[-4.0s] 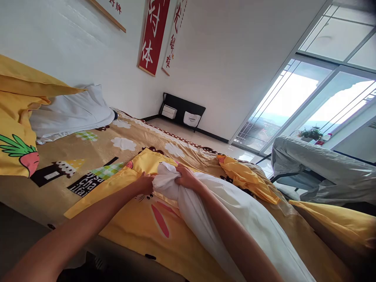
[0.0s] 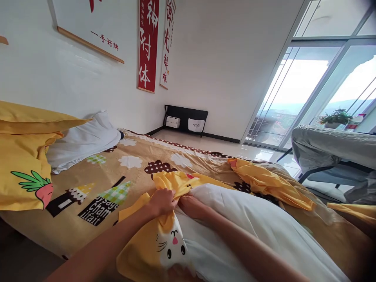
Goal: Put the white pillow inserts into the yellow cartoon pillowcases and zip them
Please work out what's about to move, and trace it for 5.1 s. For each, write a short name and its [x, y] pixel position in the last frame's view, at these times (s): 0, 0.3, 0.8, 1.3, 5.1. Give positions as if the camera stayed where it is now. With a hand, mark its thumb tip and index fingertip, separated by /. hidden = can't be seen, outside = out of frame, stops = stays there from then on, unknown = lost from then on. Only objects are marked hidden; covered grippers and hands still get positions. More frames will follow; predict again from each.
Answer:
white pillow insert: [253, 231] [244, 245] [272, 235] [243, 248] [218, 226]
yellow rabbit pillowcase: [156, 231] [156, 237] [157, 234] [161, 223] [143, 222]
left hand: [174, 199]/[171, 200] [175, 200]/[171, 197] [191, 178]/[189, 177] [189, 196]/[194, 190] [138, 176]/[137, 177]
right hand: [180, 206]/[177, 206] [221, 199]/[220, 189] [197, 203]/[194, 202] [221, 189]/[219, 191] [274, 209]/[267, 213]

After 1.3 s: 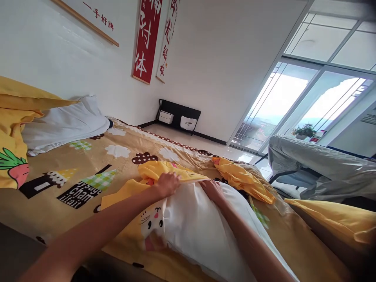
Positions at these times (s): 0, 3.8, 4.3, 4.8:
white pillow insert: [214, 231] [195, 212] [187, 231] [185, 238]
yellow rabbit pillowcase: [144, 208] [126, 206] [109, 198] [119, 190]
left hand: [172, 185]/[178, 181] [125, 164]/[124, 165] [156, 169]/[157, 167] [193, 169]/[191, 172]
right hand: [202, 181]/[200, 183] [242, 198]/[237, 202] [214, 217]/[211, 210] [205, 234]/[211, 220]

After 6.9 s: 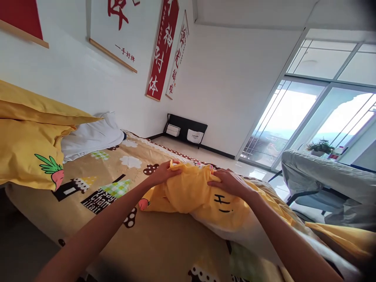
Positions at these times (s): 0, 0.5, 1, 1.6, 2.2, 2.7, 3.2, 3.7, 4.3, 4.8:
white pillow insert: [247, 231] [264, 241] [264, 248] [264, 248] [264, 248] [265, 246] [265, 242] [262, 244] stops
yellow rabbit pillowcase: [194, 190] [205, 217] [194, 221] [198, 223] [196, 230] [199, 212] [200, 205] [201, 215] [202, 216] [200, 220]
left hand: [182, 170]/[180, 165] [178, 199]/[165, 204] [136, 273]/[129, 272] [155, 234]/[138, 232] [154, 243]/[144, 248] [174, 223]/[189, 199] [177, 171]/[178, 174] [175, 186]/[169, 192] [163, 186]/[161, 191] [170, 177]/[173, 194]
right hand: [208, 180]/[210, 177] [183, 211]/[181, 200] [166, 254]/[171, 239] [159, 261]/[152, 242] [168, 275]/[164, 262] unknown

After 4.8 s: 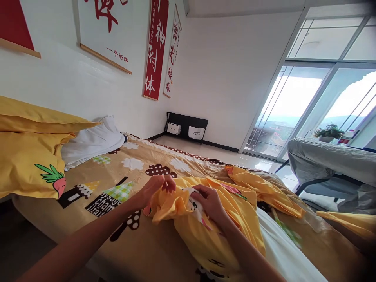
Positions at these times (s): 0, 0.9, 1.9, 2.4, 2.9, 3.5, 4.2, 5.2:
yellow rabbit pillowcase: [203, 219] [202, 224] [199, 226] [198, 223] [199, 224] [204, 218] [203, 217] [202, 225]
left hand: [167, 178]/[173, 195] [178, 202]/[168, 207] [184, 210]/[177, 208] [185, 187]/[182, 194] [179, 197]/[176, 200] [178, 209]/[178, 213] [178, 184]/[173, 192] [183, 214]/[174, 222]
right hand: [190, 194]/[188, 194] [186, 200]/[192, 213] [214, 220]/[207, 215] [204, 217]/[198, 210] [205, 209]/[204, 213] [217, 206]/[212, 207] [206, 212]/[205, 215] [189, 207]/[194, 218]

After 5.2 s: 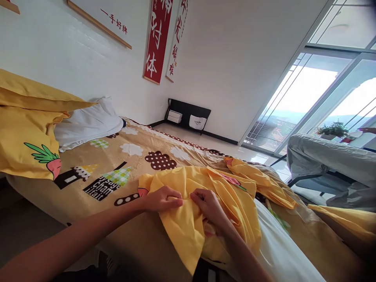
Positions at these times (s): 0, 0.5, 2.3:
yellow rabbit pillowcase: [203, 213] [203, 213] [204, 205]
left hand: [184, 203]/[174, 209] [184, 192]/[172, 199] [187, 205]/[187, 199]
right hand: [190, 195]/[193, 205] [191, 202]/[197, 209] [203, 191]/[207, 202]

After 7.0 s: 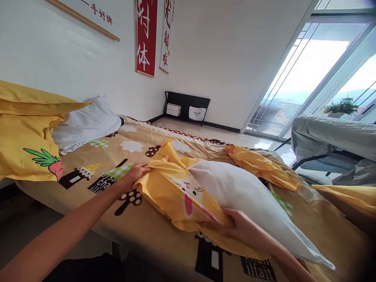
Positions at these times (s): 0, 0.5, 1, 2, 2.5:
yellow rabbit pillowcase: [179, 194] [188, 194] [174, 193] [171, 196] [172, 200]
left hand: [156, 171]/[157, 168] [150, 168]/[150, 169] [146, 166]/[141, 169] [143, 172]/[139, 180] [157, 187]/[153, 184]
right hand: [218, 224]/[219, 220] [231, 199]/[243, 211] [220, 221]/[221, 220] [231, 224]/[219, 199] [227, 227]/[211, 213]

